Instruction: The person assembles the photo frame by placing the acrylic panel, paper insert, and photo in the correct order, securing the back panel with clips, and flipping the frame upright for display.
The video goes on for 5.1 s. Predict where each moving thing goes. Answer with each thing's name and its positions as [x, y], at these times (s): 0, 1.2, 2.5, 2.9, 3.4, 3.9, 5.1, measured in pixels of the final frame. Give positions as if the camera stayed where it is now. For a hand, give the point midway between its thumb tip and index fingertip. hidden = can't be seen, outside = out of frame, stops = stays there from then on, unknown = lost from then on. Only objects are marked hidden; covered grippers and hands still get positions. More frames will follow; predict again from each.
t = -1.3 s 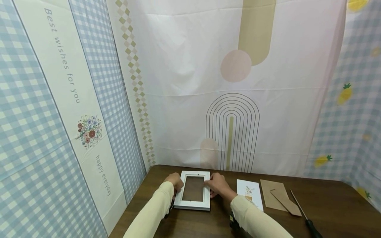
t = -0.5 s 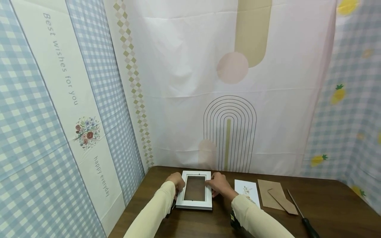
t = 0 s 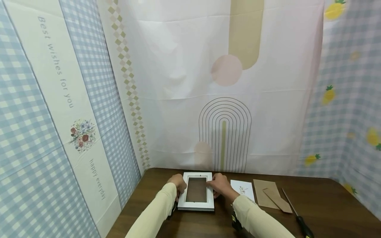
white picture frame: [197, 190] [208, 191] stops
left hand: [182, 191] [194, 191] stops
right hand: [211, 184] [223, 186] [224, 188] [224, 189] [230, 187] [235, 189] [234, 191]

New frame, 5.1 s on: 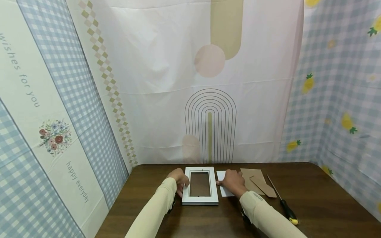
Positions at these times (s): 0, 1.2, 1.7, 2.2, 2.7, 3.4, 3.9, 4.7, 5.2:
right hand: [223, 181] [222, 182] [223, 182] [225, 178] [227, 175] [224, 175] [224, 174] [227, 170] [230, 167]

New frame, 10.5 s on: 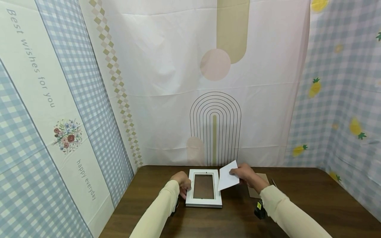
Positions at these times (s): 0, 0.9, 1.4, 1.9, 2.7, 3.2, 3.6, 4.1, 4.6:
white photo print: [229, 177] [224, 179] [220, 181] [218, 182] [217, 183] [216, 184] [215, 184] [213, 185] [210, 185]
right hand: [233, 173] [227, 175] [223, 177] [222, 179] [222, 180] [223, 182] [221, 182] [219, 182] [217, 184]

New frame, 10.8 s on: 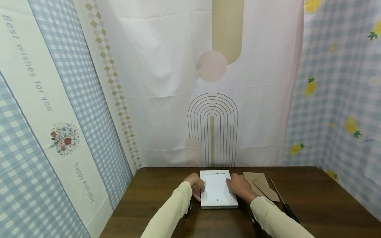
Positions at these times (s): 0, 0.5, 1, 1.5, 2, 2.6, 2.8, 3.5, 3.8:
right hand: [231, 181] [235, 178] [247, 178] [252, 179] [249, 185] [250, 186] [251, 185] stops

